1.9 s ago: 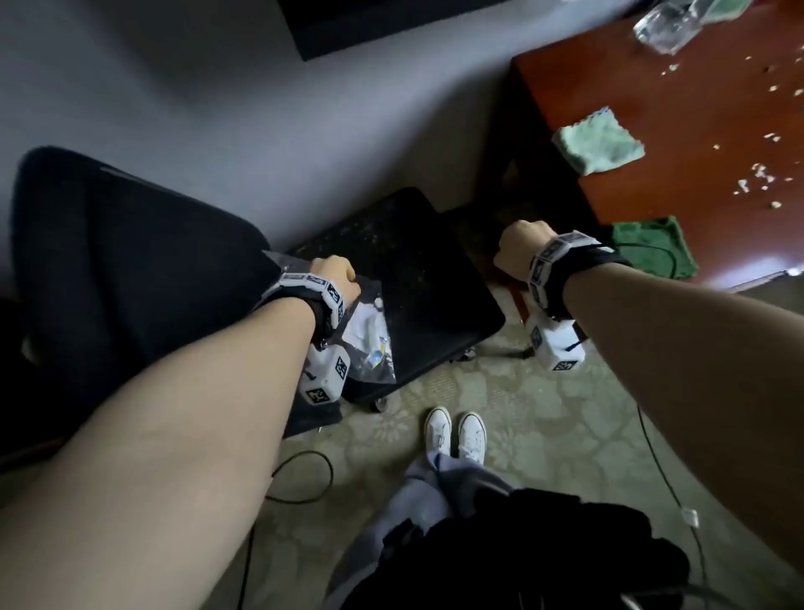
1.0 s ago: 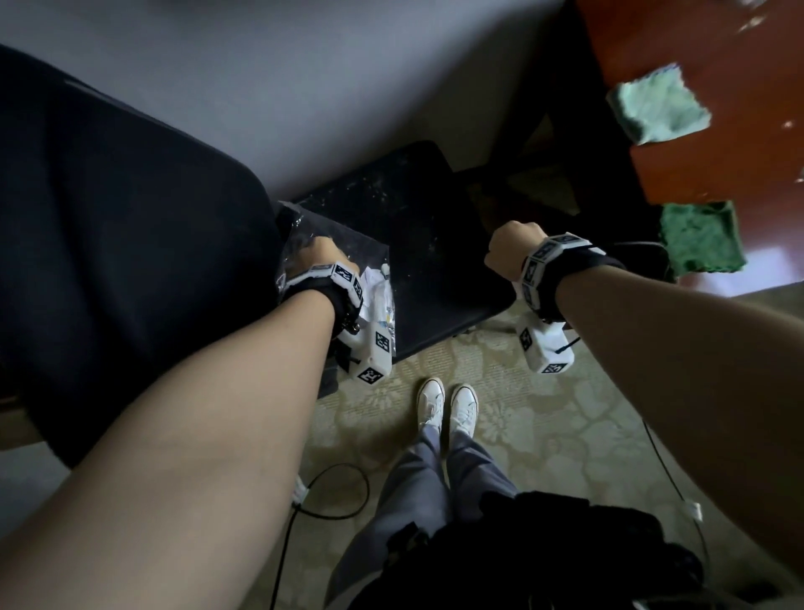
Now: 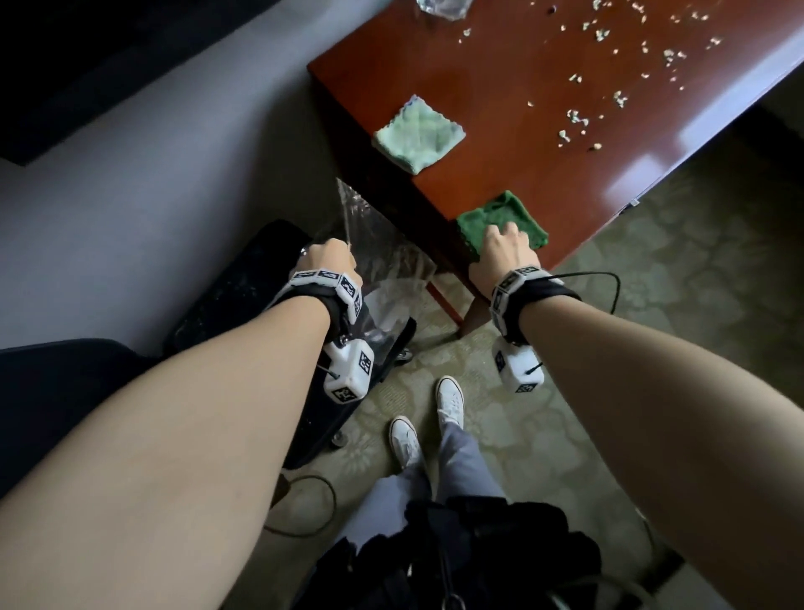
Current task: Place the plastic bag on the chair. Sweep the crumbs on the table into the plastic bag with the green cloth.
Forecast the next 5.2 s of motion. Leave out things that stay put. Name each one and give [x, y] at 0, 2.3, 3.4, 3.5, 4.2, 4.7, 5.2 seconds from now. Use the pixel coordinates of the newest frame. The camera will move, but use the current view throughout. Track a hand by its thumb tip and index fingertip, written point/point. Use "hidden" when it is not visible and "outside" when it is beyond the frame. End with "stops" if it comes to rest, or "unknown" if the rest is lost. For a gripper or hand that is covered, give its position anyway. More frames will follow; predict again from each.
clear plastic bag with scraps: [381, 270] [630, 454] [771, 241] [772, 231] [742, 177] [726, 179] [744, 208]
dark green cloth: [500, 220] outside outside outside [691, 68] [694, 108] [704, 107]
left hand: [347, 272]/[351, 268] [661, 387]/[672, 386] [769, 223]/[772, 227] [765, 218]/[769, 223] [743, 194]/[747, 192] [736, 200]/[727, 201] [747, 220]/[739, 217]
right hand: [481, 264]/[491, 242] outside outside outside [755, 35]/[720, 47] [742, 105]/[710, 108] [725, 166]/[711, 180]

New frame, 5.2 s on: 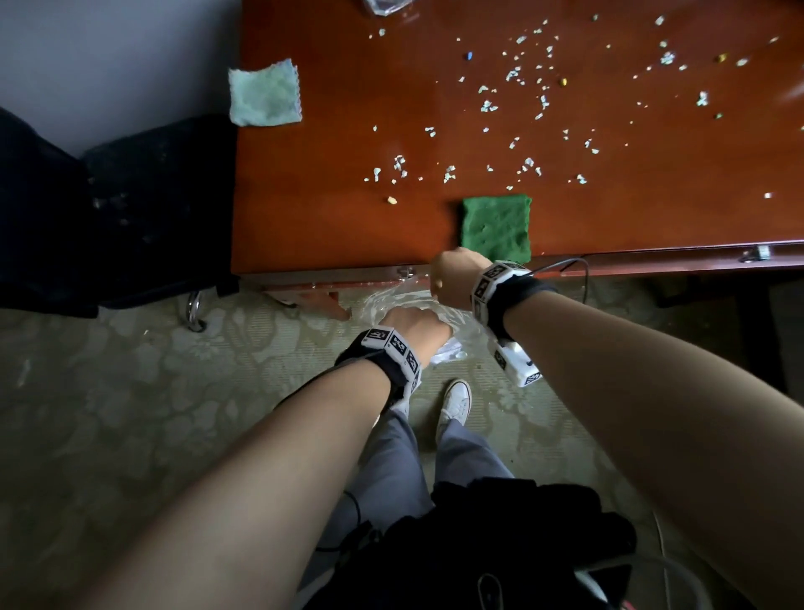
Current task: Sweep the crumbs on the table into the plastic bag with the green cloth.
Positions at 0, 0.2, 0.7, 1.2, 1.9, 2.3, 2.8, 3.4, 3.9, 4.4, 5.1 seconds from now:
clear plastic bag with scraps: [450, 337] [446, 342] [427, 333] [416, 315] [418, 294] [432, 304] [432, 300] [426, 300] stops
dark green cloth: [496, 228] [496, 228] [496, 228] [496, 228] [496, 228] [495, 221] [471, 215] [433, 155] [415, 158] [448, 112] [371, 147]
left hand: [419, 341]/[432, 339] [411, 342]/[426, 341] [398, 357]/[409, 353] [398, 303]/[396, 308] [366, 262]/[371, 274] [359, 246]/[375, 272] [354, 229]/[371, 262] [345, 236]/[380, 267] [338, 230]/[376, 269] [334, 230]/[374, 275] [336, 240]/[382, 273]
right hand: [442, 284]/[437, 292] [441, 299]/[432, 290] [429, 296]/[428, 291] [429, 276]/[403, 266] [443, 268]/[420, 248] [495, 280]/[487, 221] [482, 208]/[491, 204] [443, 147]/[452, 147] [428, 145]/[433, 145] [457, 100]/[469, 99] [371, 138]/[382, 131]

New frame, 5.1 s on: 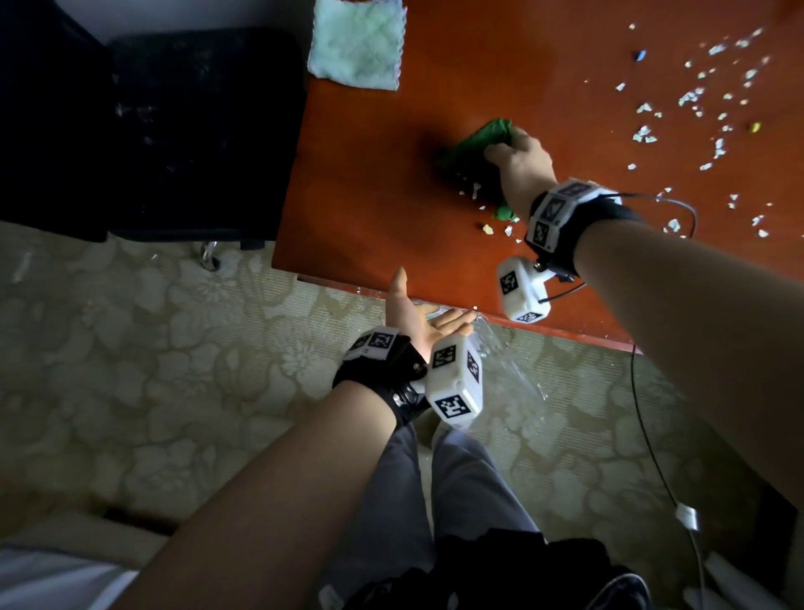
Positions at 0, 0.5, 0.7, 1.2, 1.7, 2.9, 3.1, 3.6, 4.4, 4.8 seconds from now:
dark green cloth: [480, 153] [530, 171] [559, 172] [530, 201] [483, 223] [468, 248] [463, 260] [477, 251] [448, 287] [483, 236]
left hand: [408, 265]/[447, 307] [417, 279]/[449, 305] [422, 284]/[463, 312] [413, 276]/[459, 306] [400, 274]/[464, 311] [393, 283]/[442, 291] [395, 284]/[436, 295] [398, 286]/[436, 294] [400, 285]/[442, 295] [396, 288]/[434, 295]
right hand: [489, 148]/[499, 135] [554, 156]/[554, 141] [581, 172]/[583, 165] [546, 197]/[557, 186] [499, 218]/[517, 196] [485, 242]/[491, 239] [480, 254]/[486, 252] [500, 231]/[505, 225] [465, 266]/[476, 265] [505, 221]/[511, 213]

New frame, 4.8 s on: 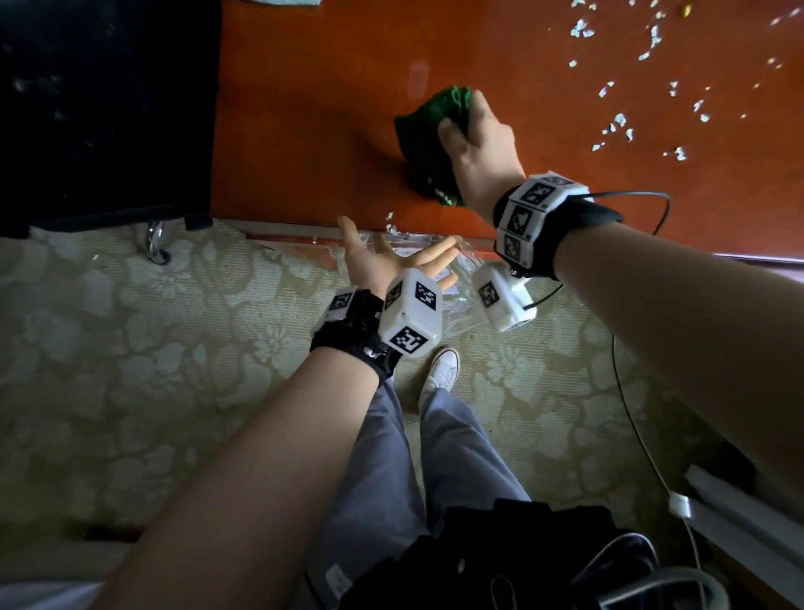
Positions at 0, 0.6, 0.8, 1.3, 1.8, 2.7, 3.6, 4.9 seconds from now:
clear plastic bag with scraps: [457, 292] [446, 303] [445, 300] [483, 301] [550, 298] [622, 294] [626, 298] [616, 300]
dark green cloth: [430, 141] [378, 211] [414, 175] [480, 181] [583, 172] [677, 99] [765, 122] [582, 167]
left hand: [347, 214]/[392, 228] [350, 217]/[403, 222] [340, 217]/[388, 227] [383, 212]/[420, 239] [455, 210]/[479, 246] [525, 212]/[553, 230] [532, 213]/[546, 235] [520, 222]/[531, 240]
right hand: [449, 117]/[456, 114] [391, 191]/[403, 192] [431, 147]/[435, 141] [504, 152]/[502, 159] [615, 143]/[607, 152] [689, 107]/[701, 91] [782, 130]/[795, 114] [608, 178]/[606, 132]

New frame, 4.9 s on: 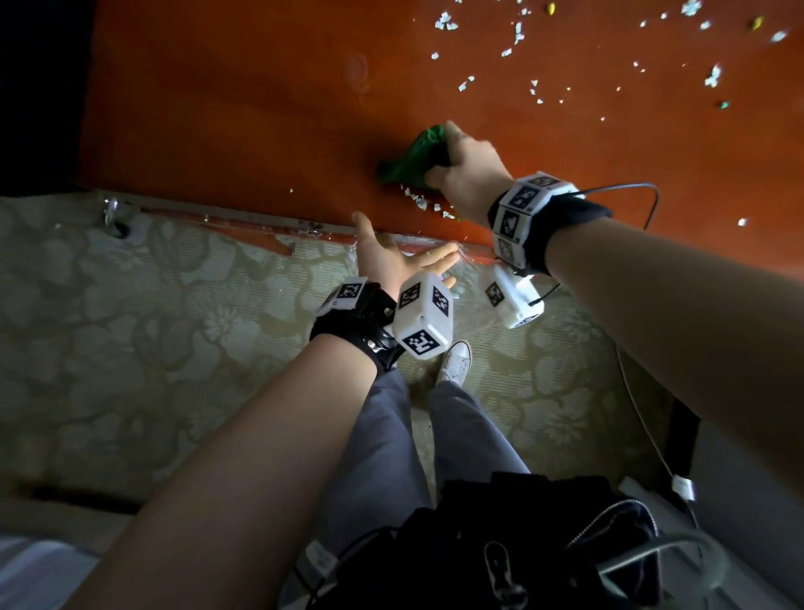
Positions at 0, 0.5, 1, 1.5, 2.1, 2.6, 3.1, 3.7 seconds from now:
clear plastic bag with scraps: [465, 296] [468, 291] [469, 298] [503, 300] [477, 292] [458, 296] [485, 299] [610, 327]
dark green cloth: [417, 158] [423, 180] [422, 202] [503, 192] [459, 166] [396, 218] [469, 196] [665, 216]
left hand: [356, 209]/[396, 230] [361, 214]/[397, 230] [366, 220]/[429, 229] [408, 218]/[421, 238] [370, 223]/[403, 230] [357, 226]/[408, 224] [383, 222]/[414, 230] [528, 225]/[585, 269]
right hand: [436, 170]/[445, 125] [443, 173]/[454, 130] [442, 203]/[446, 184] [514, 181]/[519, 163] [474, 169]/[475, 135] [420, 210]/[408, 192] [492, 187]/[490, 163] [689, 214]/[681, 205]

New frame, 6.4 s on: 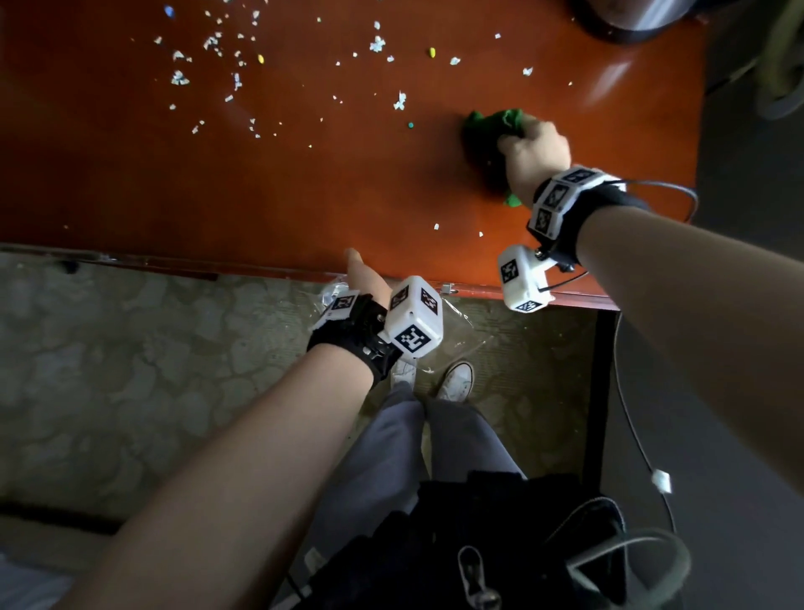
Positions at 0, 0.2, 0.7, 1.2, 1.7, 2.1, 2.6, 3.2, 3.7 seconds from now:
clear plastic bag with scraps: hidden [446, 324] [391, 312] [433, 322] [440, 326] [442, 331] [438, 344] [435, 345] [430, 349]
dark green cloth: [490, 145] [437, 191] [370, 258] [414, 205] [492, 198] [418, 267] [439, 327] [442, 311] [447, 329]
right hand: [505, 139]/[501, 118] [451, 188]/[447, 175] [376, 250]/[376, 237] [430, 181]/[435, 170] [514, 178]/[514, 174] [432, 256]/[428, 260] [436, 327]/[441, 333] [454, 309]/[457, 303] [461, 324]/[465, 325]

